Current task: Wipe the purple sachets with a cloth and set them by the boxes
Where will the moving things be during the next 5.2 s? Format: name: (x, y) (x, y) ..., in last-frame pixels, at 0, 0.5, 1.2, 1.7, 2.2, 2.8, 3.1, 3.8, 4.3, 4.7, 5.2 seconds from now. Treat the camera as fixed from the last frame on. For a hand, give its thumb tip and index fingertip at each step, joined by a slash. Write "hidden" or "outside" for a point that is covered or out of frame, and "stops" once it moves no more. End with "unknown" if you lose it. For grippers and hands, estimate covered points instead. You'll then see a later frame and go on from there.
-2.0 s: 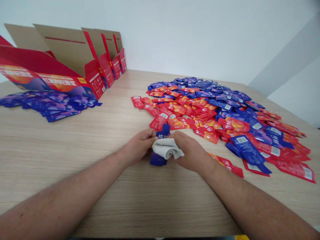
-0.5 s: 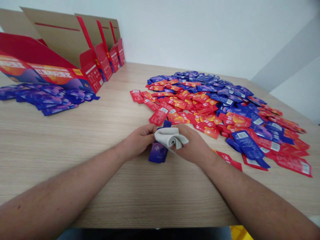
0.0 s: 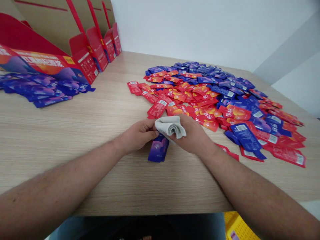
light grey cloth: (170, 127) (171, 125) (157, 145) (163, 140) (169, 130) (176, 118) (170, 124) (172, 123) (165, 134) (172, 125) (167, 131)
purple sachet: (160, 143) (160, 144) (158, 125) (156, 120) (162, 125) (162, 129) (161, 137) (161, 139) (159, 144) (159, 134) (159, 140)
left hand: (162, 134)/(155, 135) (164, 135)/(158, 135) (156, 123)/(151, 124) (152, 119)/(147, 119) (158, 121)/(153, 123) (161, 122)/(161, 126) (162, 126)/(157, 128) (163, 130)/(157, 131) (164, 128)/(156, 129) (159, 125)/(153, 126) (158, 124)/(153, 125)
right hand: (168, 128)/(167, 120) (169, 130)/(168, 123) (160, 147)/(159, 140) (166, 141)/(164, 136) unknown

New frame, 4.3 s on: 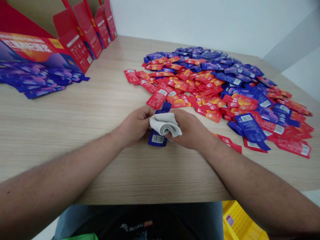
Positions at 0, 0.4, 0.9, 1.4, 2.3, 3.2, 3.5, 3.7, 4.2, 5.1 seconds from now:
light grey cloth: (165, 125) (172, 116) (167, 122) (169, 118) (161, 134) (175, 110) (177, 107) (166, 122) (164, 124) (170, 125)
purple sachet: (158, 135) (159, 125) (158, 131) (156, 124) (159, 115) (159, 131) (159, 131) (156, 134) (153, 114) (156, 134)
left hand: (163, 119)/(155, 119) (158, 116)/(152, 117) (158, 114)/(152, 115) (156, 113)/(151, 114) (155, 113)/(150, 114) (159, 122)/(152, 123) (160, 123)/(152, 124) (160, 120)/(153, 120) (151, 111)/(147, 111) (159, 117)/(155, 119)
right hand: (165, 127)/(163, 118) (166, 121)/(163, 111) (165, 128)/(164, 121) (165, 124)/(164, 117) (165, 133)/(163, 127) (169, 116)/(167, 107) (169, 116)/(168, 107) (166, 126)/(164, 119) (163, 135)/(161, 128) (170, 123)/(168, 117)

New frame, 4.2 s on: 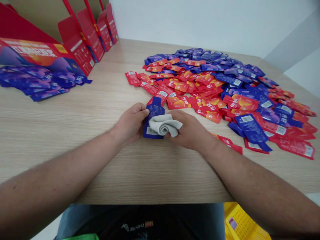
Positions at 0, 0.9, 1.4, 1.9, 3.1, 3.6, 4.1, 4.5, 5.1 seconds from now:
light grey cloth: (165, 125) (170, 126) (175, 116) (171, 118) hidden hidden (162, 115) (177, 109) (187, 101)
purple sachet: (153, 116) (157, 135) (75, 73) (37, 86) hidden hidden hidden hidden hidden
purple sachet: (235, 128) (235, 128) (235, 128) (235, 128) hidden hidden (154, 64) (141, 101) (150, 113)
purple sachet: (253, 130) (253, 130) (253, 130) (253, 130) (253, 134) (266, 117) (201, 85) (155, 118) (170, 152)
left hand: (151, 113)/(147, 113) (159, 119)/(155, 121) (65, 70)/(62, 74) (30, 84)/(40, 80) (235, 128)/(246, 126) (256, 113)/(250, 112) (167, 88)/(171, 78) (141, 117)/(144, 114) (150, 116)/(147, 109)
right hand: (163, 137)/(161, 130) (170, 124)/(168, 118) (172, 120)/(169, 114) (170, 121)/(169, 117) unknown

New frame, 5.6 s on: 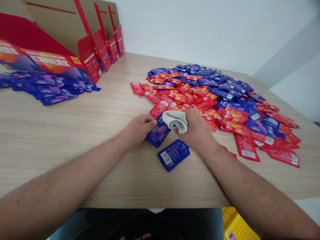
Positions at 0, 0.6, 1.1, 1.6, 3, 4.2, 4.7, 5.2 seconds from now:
light grey cloth: (175, 121) (160, 147) (171, 128) (164, 139) (167, 137) (181, 119) (189, 112) (181, 121)
purple sachet: (159, 131) (163, 125) (158, 127) (163, 121) (163, 122) (164, 135) (158, 126) (154, 133)
left hand: (159, 123)/(156, 125) (159, 124)/(154, 125) (157, 122)/(153, 123) (159, 124)/(153, 124) (162, 130)/(155, 129) (163, 136)/(155, 133) (155, 123)/(148, 122) (160, 121)/(154, 123)
right hand: (174, 124)/(176, 119) (165, 143)/(160, 135) (169, 134)/(168, 129) (167, 141)/(164, 134) (166, 139)/(167, 131) (172, 126)/(172, 114) (177, 115)/(177, 108) (171, 122)/(167, 114)

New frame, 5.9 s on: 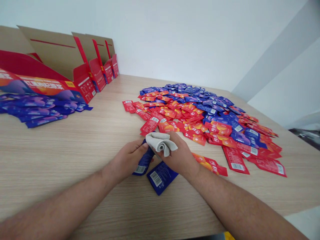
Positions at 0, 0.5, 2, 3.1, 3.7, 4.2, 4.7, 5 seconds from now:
light grey cloth: (161, 143) (160, 142) (163, 144) (167, 138) (164, 141) (162, 146) (152, 166) (152, 163)
purple sachet: (145, 159) (147, 156) (151, 155) (152, 157) (151, 154) (150, 156) (149, 143) (149, 139)
left hand: (154, 143)/(157, 148) (151, 144)/(152, 147) (152, 147)/(146, 149) (152, 150)/(145, 152) (152, 146)/(145, 148) (152, 145)/(144, 147) (146, 140)/(140, 141) (143, 137)/(139, 137)
right hand: (157, 147)/(156, 140) (158, 147)/(161, 143) (161, 148)/(159, 139) (162, 144)/(161, 136) (160, 150)/(160, 143) (160, 151)/(157, 144) (159, 161)/(153, 154) (159, 160)/(154, 153)

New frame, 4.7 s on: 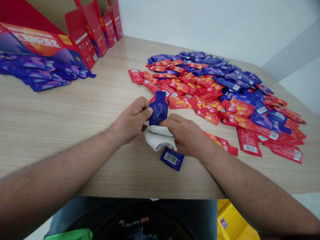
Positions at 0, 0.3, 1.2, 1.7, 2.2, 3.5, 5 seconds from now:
light grey cloth: (160, 138) (160, 136) (160, 132) (159, 133) (172, 119) (183, 111) (185, 105)
purple sachet: (158, 115) (159, 110) (155, 109) (155, 106) (153, 111) (116, 95) hidden
left hand: (155, 111)/(149, 111) (152, 107)/(148, 107) (150, 107)/(147, 107) (148, 107)/(147, 107) (147, 107)/(144, 107) (107, 85)/(103, 90) (151, 133)/(146, 135)
right hand: (167, 134)/(161, 127) (167, 133)/(163, 126) (166, 133)/(162, 126) (165, 134)/(161, 126) (166, 129)/(163, 120) (174, 114)/(171, 105) (178, 107)/(179, 100)

